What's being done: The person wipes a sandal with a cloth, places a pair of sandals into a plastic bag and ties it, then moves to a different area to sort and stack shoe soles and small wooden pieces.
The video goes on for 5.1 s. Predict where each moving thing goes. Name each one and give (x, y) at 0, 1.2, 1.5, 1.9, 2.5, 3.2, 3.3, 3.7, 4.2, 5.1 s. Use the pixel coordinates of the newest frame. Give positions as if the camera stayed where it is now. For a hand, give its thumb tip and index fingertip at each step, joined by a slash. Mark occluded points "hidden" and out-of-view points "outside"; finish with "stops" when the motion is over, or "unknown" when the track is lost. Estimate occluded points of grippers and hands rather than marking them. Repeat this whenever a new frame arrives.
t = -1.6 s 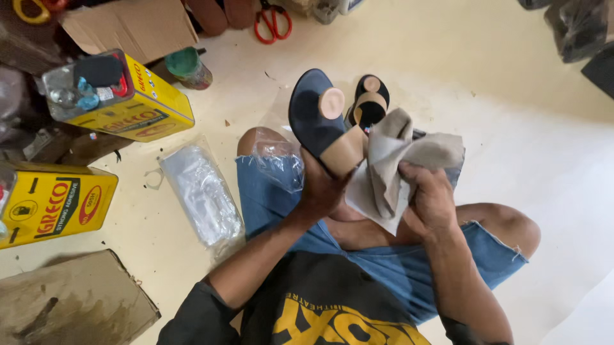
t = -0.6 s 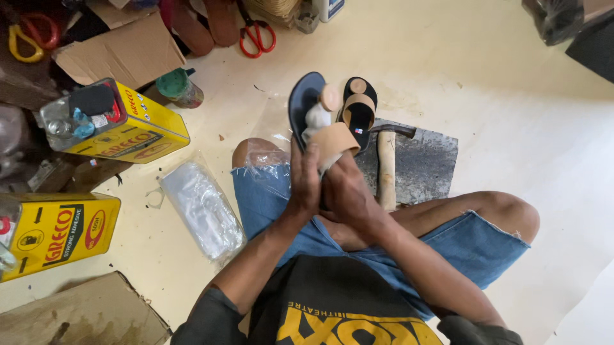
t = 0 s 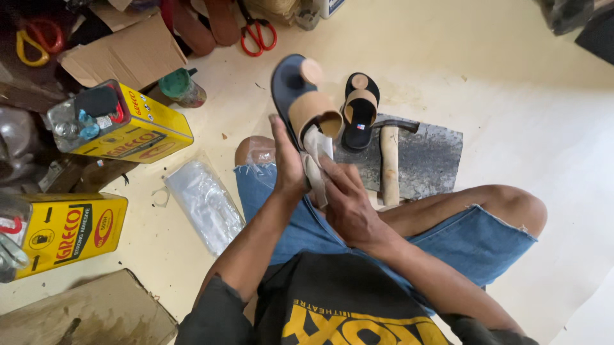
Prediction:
black sandal with tan strap (left foot): (305, 110) (329, 170) (326, 187) (320, 211) (324, 191) (326, 134) (347, 144) (347, 152) (302, 119) (413, 101)
grey wiping cloth: (318, 161) (360, 170) (393, 172) (417, 155) (419, 147) (357, 169) (359, 183) (341, 143) (337, 212) (436, 164)
clear plastic bag: (261, 153) (261, 153) (261, 153) (261, 153) (261, 153) (261, 153) (261, 153) (261, 153) (261, 153) (299, 134)
left hand: (297, 109)/(312, 103) (311, 181)/(320, 175) (302, 191)/(317, 187) (292, 200)/(308, 197) (300, 209)/(320, 189) (333, 153)/(325, 130) (351, 162)/(339, 137) (347, 158)/(335, 132) (274, 121)/(303, 111) (265, 145)/(249, 126)
right hand: (304, 199)/(318, 169) (374, 192)/(365, 167) (394, 178)/(389, 170) (417, 175)/(408, 151) (425, 162)/(407, 152) (374, 181)/(371, 172) (348, 175)/(348, 162) (338, 183)/(334, 172) (350, 220)/(340, 208) (403, 135)/(410, 135)

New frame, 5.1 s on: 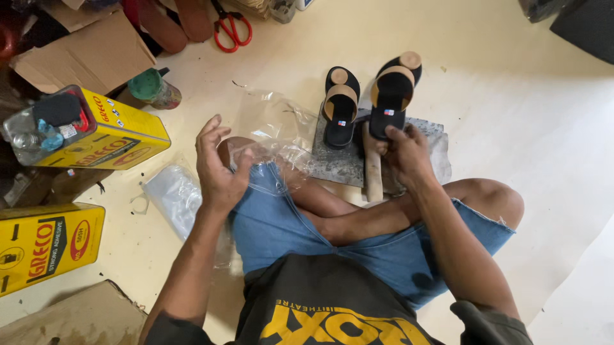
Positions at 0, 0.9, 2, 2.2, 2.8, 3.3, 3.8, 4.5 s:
black sandal with tan strap (left foot): (394, 94) (393, 97) (393, 97) (393, 97) (393, 97) (395, 89) (318, 192) (230, 167)
black sandal with tan strap (right foot): (341, 104) (329, 93) (268, 147) (259, 133) (271, 127) (250, 150) (245, 137) (208, 184)
clear plastic bag: (273, 139) (258, 135) (271, 146) (256, 139) (258, 148) (254, 155) (268, 123) (233, 166)
left hand: (243, 147)/(224, 127) (232, 170)/(228, 135) (250, 199)/(260, 155) (267, 197)/(279, 157) (228, 183)/(215, 139) (219, 154)/(226, 98) (270, 136)/(259, 78) (257, 214)/(281, 182)
right hand: (385, 129)/(393, 128) (334, 132)/(348, 106) (277, 178)/(283, 164) (264, 173)/(272, 177) (275, 208)/(265, 193) (381, 119)/(399, 100) (376, 221)/(336, 208) (256, 198)/(252, 194)

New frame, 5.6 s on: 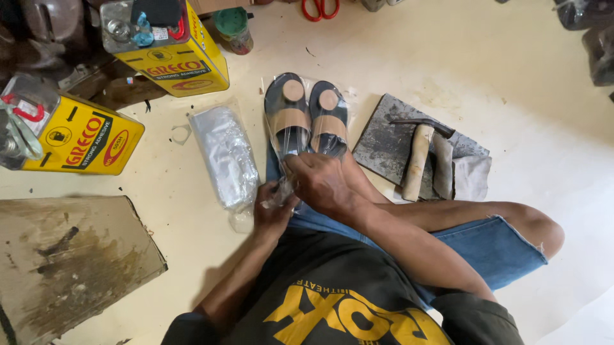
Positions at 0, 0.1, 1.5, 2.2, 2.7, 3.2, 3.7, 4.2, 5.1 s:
black sandal with tan strap (left foot): (289, 120) (285, 111) (257, 179) (278, 152) (282, 156) (280, 159) (284, 168) (286, 169) (288, 165)
black sandal with tan strap (right foot): (329, 123) (328, 116) (258, 200) (258, 182) (267, 193) (263, 195) (251, 197) (259, 209) (266, 206)
clear plastic bag: (309, 125) (307, 119) (264, 188) (273, 166) (279, 174) (278, 178) (276, 185) (280, 187) (282, 178)
left hand: (295, 191)/(276, 183) (275, 180)/(265, 167) (285, 215)/(286, 223) (280, 181)/(277, 186) (313, 199)/(317, 207) (312, 194)/(317, 205) (293, 196)/(291, 202) (328, 205)/(322, 215) (322, 177)/(325, 177)
right hand: (294, 168)/(297, 171) (287, 151)/(290, 151) (281, 236)/(296, 230) (295, 214)/(304, 207) (314, 201)/(320, 192) (322, 198)/(333, 202) (329, 218)/(340, 222) (326, 216)/(327, 223) (331, 222)/(325, 216)

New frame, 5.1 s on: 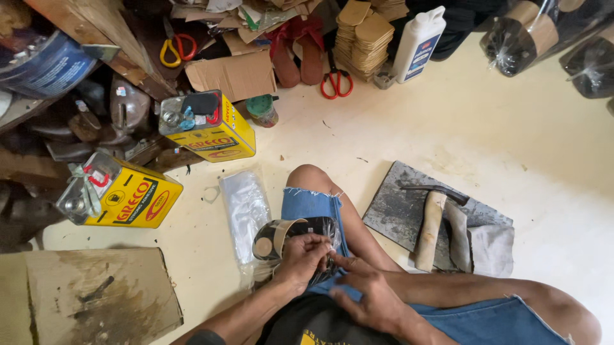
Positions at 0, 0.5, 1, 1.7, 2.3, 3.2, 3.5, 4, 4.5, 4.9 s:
black sandal with tan strap (left foot): (291, 238) (321, 241) (310, 244) (311, 264) (336, 212) (344, 190) (338, 197) (343, 191) (343, 189) (369, 218)
black sandal with tan strap (right foot): (273, 273) (295, 269) (294, 280) (345, 230) (380, 192) (407, 188) (400, 191) (398, 194) (397, 199) (408, 254)
clear plastic bag: (291, 246) (320, 249) (312, 260) (332, 243) (358, 199) (374, 185) (369, 192) (368, 193) (369, 193) (388, 226)
left hand: (331, 246)/(333, 245) (353, 264)/(363, 262) (344, 259)/(354, 257) (286, 231)/(292, 227) (297, 197)/(332, 198) (370, 248)/(366, 229) (369, 256)/(367, 241) (367, 242)/(366, 229) (352, 242)/(341, 246) (354, 231)/(352, 206)
right hand: (331, 295)/(329, 288) (356, 276)/(362, 274) (367, 280)/(379, 291) (369, 259)/(367, 244) (387, 230)/(382, 225) (412, 224)/(413, 226) (416, 224)/(412, 223) (373, 241)/(382, 239) (390, 239)/(387, 229) (478, 229)/(455, 219)

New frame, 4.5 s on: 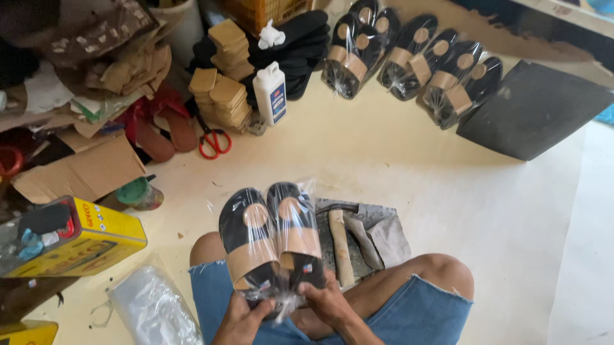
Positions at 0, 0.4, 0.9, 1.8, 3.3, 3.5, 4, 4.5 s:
black sandal with tan strap (left foot): (249, 244) (284, 261) (315, 203) (387, 69) stops
black sandal with tan strap (right foot): (296, 237) (322, 283) (350, 224) (408, 75) stops
grey wiping cloth: (381, 242) (381, 242) (381, 242) (381, 242) (376, 237) (376, 222) (320, 236) (361, 218)
clear plastic bag: (273, 240) (301, 262) (332, 210) (397, 73) stops
hammer with wooden handle: (339, 239) (339, 239) (339, 239) (339, 239) (339, 239) (339, 239) (315, 236) (364, 222)
grey stone slab: (350, 238) (350, 238) (350, 238) (350, 238) (350, 238) (350, 238) (330, 241) (331, 232)
left hand: (273, 295)/(265, 305) (267, 286)/(261, 259) (280, 246)/(282, 227) (230, 252)/(226, 239) (239, 237)/(242, 230) (237, 238)/(238, 231) (297, 246)/(284, 223) (307, 236)/(291, 224)
right hand: (303, 278)/(299, 268) (361, 239)/(344, 236) (381, 187)/(381, 191) (424, 72)/(429, 58) (372, 256)/(374, 231) (382, 231)/(386, 224) (325, 249)/(328, 225) (362, 233)/(382, 213)

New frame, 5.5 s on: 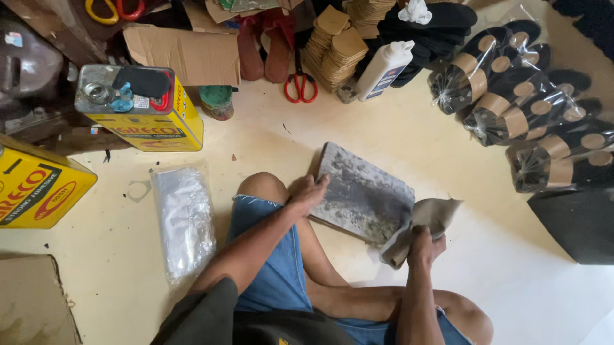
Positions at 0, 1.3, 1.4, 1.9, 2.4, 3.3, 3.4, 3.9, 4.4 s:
grey wiping cloth: (424, 225) (308, 137) (296, 126) (296, 136) stops
hammer with wooden handle: (422, 240) (317, 152) (307, 141) (297, 155) stops
grey stone slab: (363, 196) (290, 134) stops
pack of clear plastic bags: (185, 221) (185, 221) (185, 221) (185, 221) (174, 230) (159, 240) (155, 233) (142, 265) (218, 244)
left hand: (333, 177)/(319, 188) (244, 174)/(235, 160) (247, 198)/(241, 184) (252, 214)/(240, 192) (212, 261)/(194, 243) (153, 268)/(149, 264) (139, 260)/(138, 262) (147, 267)/(126, 255) (307, 288)/(308, 268)
right hand: (415, 229)/(426, 228) (308, 154)/(321, 133) (298, 142)/(312, 119) (339, 176)/(357, 152) (375, 265)/(382, 249) (367, 290)/(366, 268) (365, 292)/(366, 270) (362, 283)/(365, 261) (382, 298)/(385, 274)

